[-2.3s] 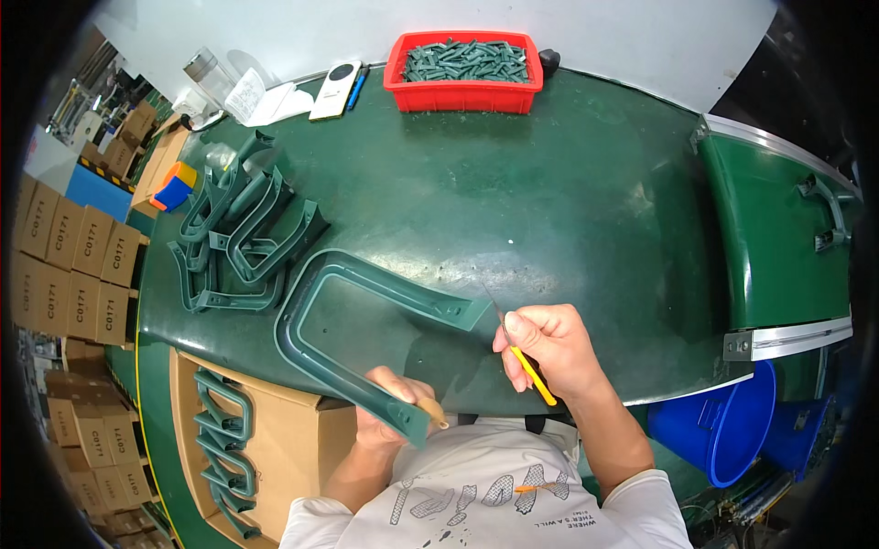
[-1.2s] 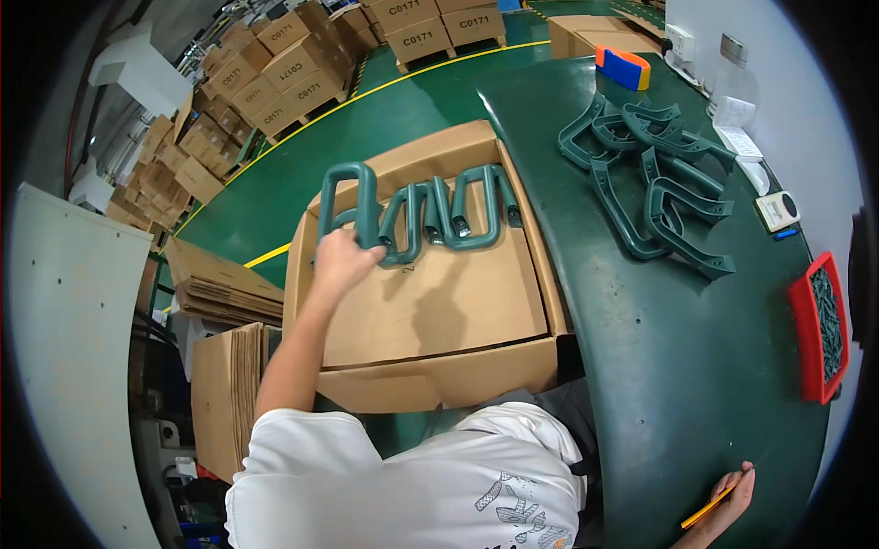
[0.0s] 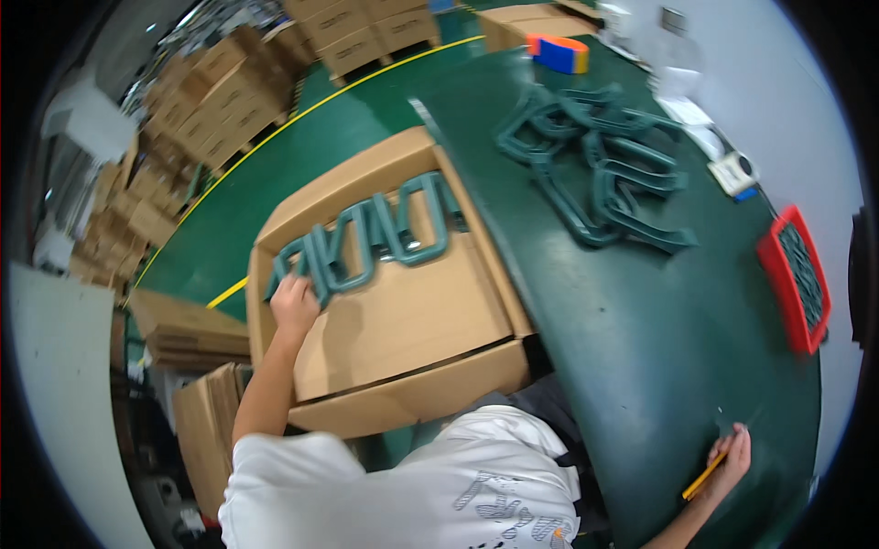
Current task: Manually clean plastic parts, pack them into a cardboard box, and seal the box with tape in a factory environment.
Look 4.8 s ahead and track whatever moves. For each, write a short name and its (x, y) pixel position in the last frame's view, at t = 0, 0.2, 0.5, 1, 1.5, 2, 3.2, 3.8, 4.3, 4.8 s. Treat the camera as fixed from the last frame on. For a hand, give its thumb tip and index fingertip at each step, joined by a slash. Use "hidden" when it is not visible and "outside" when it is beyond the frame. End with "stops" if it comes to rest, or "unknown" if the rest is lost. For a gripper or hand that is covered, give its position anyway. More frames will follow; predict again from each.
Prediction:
yellow utility knife: (709, 471) (714, 457) (713, 453) (706, 452) (698, 437) (698, 444) (683, 435) (661, 444) (656, 446) (659, 453)
green U-shaped plastic handle: (604, 203) (604, 203) (604, 203) (666, 274) (673, 411) (670, 429) (636, 435) (630, 286) (648, 312) (642, 256)
green U-shaped plastic handle: (597, 239) (597, 239) (597, 239) (643, 216) (644, 248) stops
left hand: (304, 286)/(306, 286) (362, 262)/(369, 257) (594, 178)/(591, 162) (676, 239)/(674, 229) (699, 358)/(690, 369) (689, 409)/(677, 412) (668, 371)/(676, 370) (650, 404)/(667, 380) (631, 410)/(657, 396) (639, 420)/(653, 392)
right hand: (743, 431)/(735, 424) (728, 430)/(734, 414) (725, 430)/(732, 411) (695, 432)/(704, 417) (687, 416)/(713, 407) (708, 413)/(703, 405) (681, 410)/(684, 396) (658, 447)/(667, 439) (651, 448)/(665, 448) (656, 452)/(659, 452)

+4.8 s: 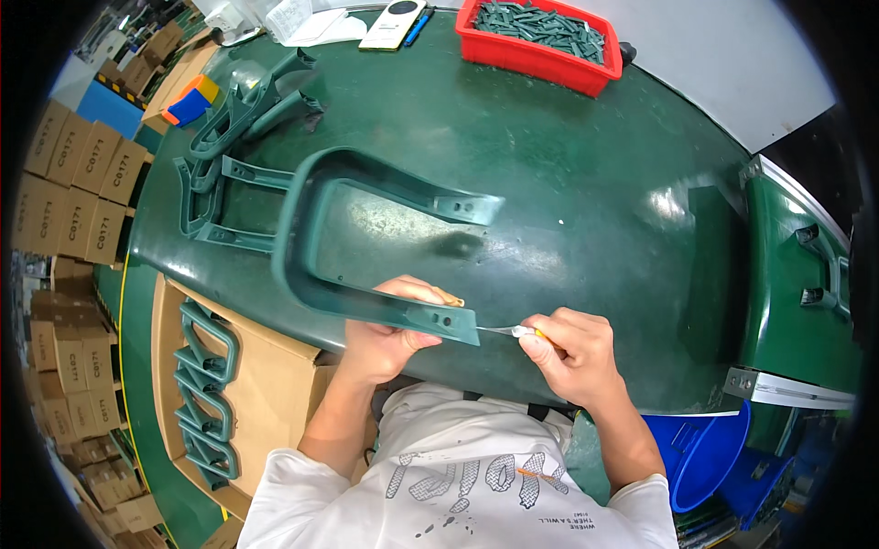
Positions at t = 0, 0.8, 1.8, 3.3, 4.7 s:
yellow utility knife: (529, 332) (515, 342) hidden (578, 339) (622, 300)
green U-shaped plastic handle: (293, 226) (292, 239) (308, 220) (316, 249) (458, 220)
left hand: (452, 343)/(441, 305) (447, 360)/(438, 315) (451, 353)/(444, 305) (428, 409)/(441, 364) (456, 312)/(433, 290)
right hand: (521, 337)/(530, 329) (507, 345)/(515, 337) (484, 409)/(493, 408) (581, 290)/(560, 327) (638, 236)/(619, 259)

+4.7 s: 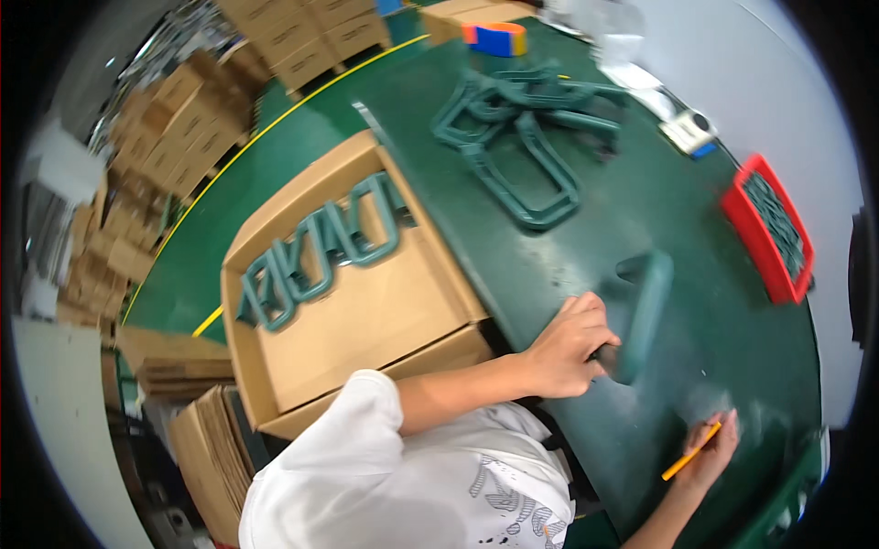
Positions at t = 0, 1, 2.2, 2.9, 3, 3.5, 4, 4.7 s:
yellow utility knife: (694, 450) (695, 433) (662, 412) (678, 410) (676, 409) (652, 409) (771, 365) (657, 424)
green U-shaped plastic handle: (648, 313) (435, 335) stops
green U-shaped plastic handle: (556, 215) (556, 215) (619, 401) (659, 402) (660, 404) (647, 365) (626, 401) (556, 303)
left hand: (606, 375)/(607, 348) (408, 288)/(434, 271) (620, 320)/(621, 331) (656, 402)/(652, 390) (645, 411)/(651, 398) (635, 399)/(639, 388) (640, 318)/(643, 317) (631, 374)/(649, 341)
right hand: (735, 414)/(714, 420) (726, 396)/(705, 406) (647, 396)/(665, 379) (673, 384)/(671, 384) (672, 382)/(666, 385) (635, 397)/(629, 399) (769, 331)/(782, 313) (659, 423)/(651, 396)

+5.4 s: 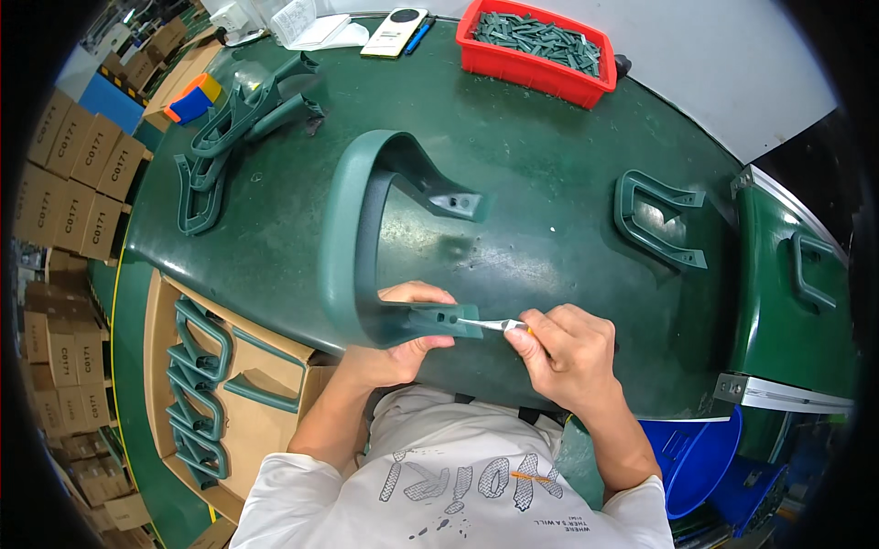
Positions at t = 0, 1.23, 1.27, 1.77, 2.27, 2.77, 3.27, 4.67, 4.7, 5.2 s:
yellow utility knife: (516, 325) (505, 335) (505, 333) (506, 360) (514, 347) (523, 335) (520, 328) (530, 287) (530, 287) (553, 339)
green U-shaped plastic handle: (343, 240) (289, 233) (290, 235) (303, 224) (306, 215) (317, 223) (319, 226) (325, 236) (324, 236) (322, 242)
left hand: (459, 343)/(449, 307) (437, 368)/(426, 320) (441, 377)/(430, 327) (444, 371)/(437, 321) (434, 336)/(426, 294) (432, 323)/(431, 293) (432, 322)/(434, 292) (418, 387)/(427, 335) (417, 389)/(426, 338) (384, 411)/(403, 363)
right hand: (515, 329)/(533, 320) (499, 338)/(508, 334) (499, 335)/(507, 331) (511, 353)/(510, 375) (475, 407)/(487, 408) (509, 342)/(525, 321) (507, 333)/(522, 316) (533, 293)/(535, 288) (533, 294)/(535, 289) (551, 294)/(531, 319)

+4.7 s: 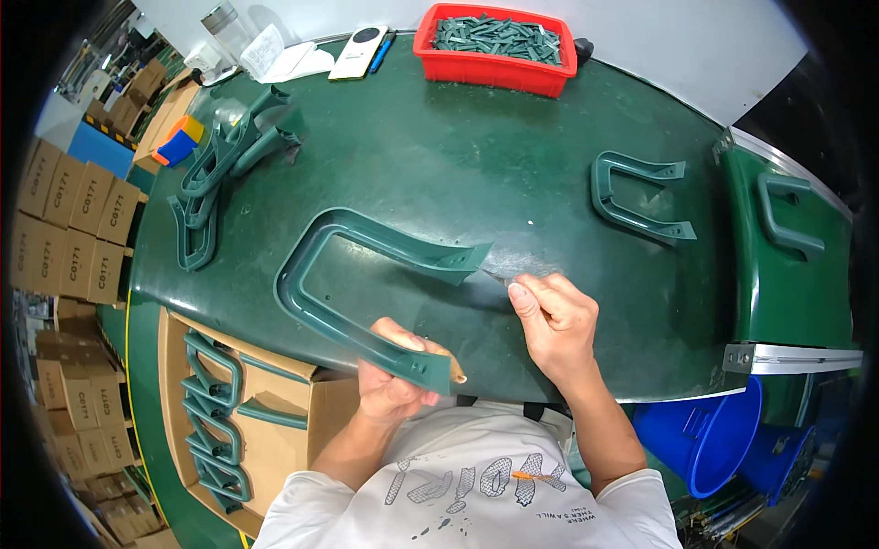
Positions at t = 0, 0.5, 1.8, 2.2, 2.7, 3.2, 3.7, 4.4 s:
yellow utility knife: (511, 283) (539, 331) (573, 299) (582, 277) (583, 280) (560, 292) (568, 251) (527, 304)
green U-shaped plastic handle: (299, 258) (299, 264) (355, 243) (235, 267) (241, 388) (241, 392) stops
green U-shaped plastic handle: (600, 188) (600, 188) (600, 188) (600, 188) (600, 188) (600, 188) (551, 209) (460, 335)
left hand: (404, 392)/(410, 342) (376, 415)/(391, 368) (414, 314)/(399, 295) (346, 344)/(323, 346) (278, 386)/(287, 402) (251, 368)/(262, 389) (427, 251)/(434, 270) (389, 275)/(394, 268)
right hand: (514, 289)/(517, 283) (530, 286)/(516, 314) (574, 242)/(557, 275) (579, 220)/(564, 246) (574, 223)/(560, 251) (538, 281)/(527, 266) (557, 263)/(571, 245) (490, 297)/(501, 273)

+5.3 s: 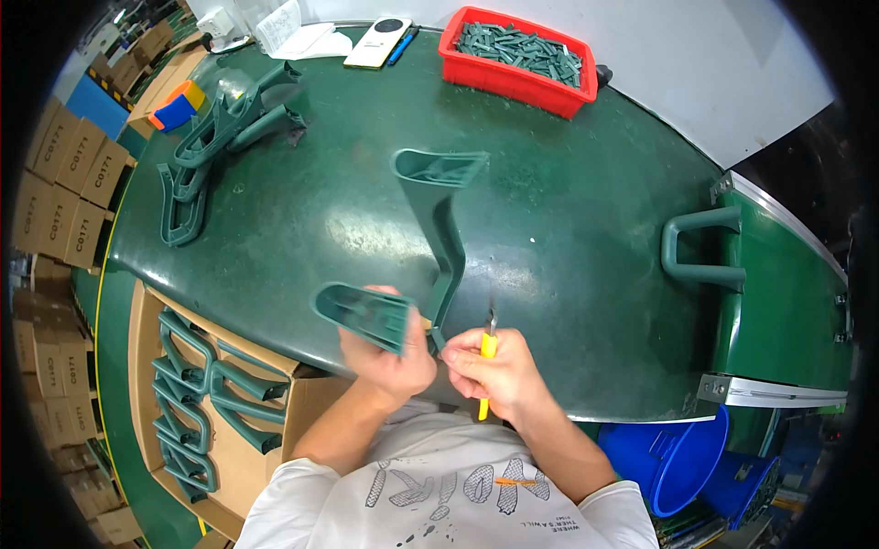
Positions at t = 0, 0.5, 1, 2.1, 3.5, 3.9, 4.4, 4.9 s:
yellow utility knife: (488, 357) (602, 213) (511, 344) (496, 338) (496, 361) (489, 354) (491, 359) hidden
green U-shaped plastic handle: (442, 302) (453, 364) (492, 380) (388, 231) (285, 241) (288, 245) (295, 245) (299, 237)
left hand: (404, 314)/(383, 295) (377, 278)/(388, 267) (432, 292)/(425, 258) (435, 343)/(427, 309) (423, 363)/(410, 308) (424, 366)/(411, 312) (432, 379)/(421, 327) (432, 366)/(417, 312)
right hand: (448, 357)/(445, 357) (559, 192)/(557, 189) (473, 344)/(453, 337) (496, 345)/(509, 333) (486, 366)/(492, 354) (484, 355)/(490, 347) (498, 349)/(493, 373) (456, 398)/(466, 401)

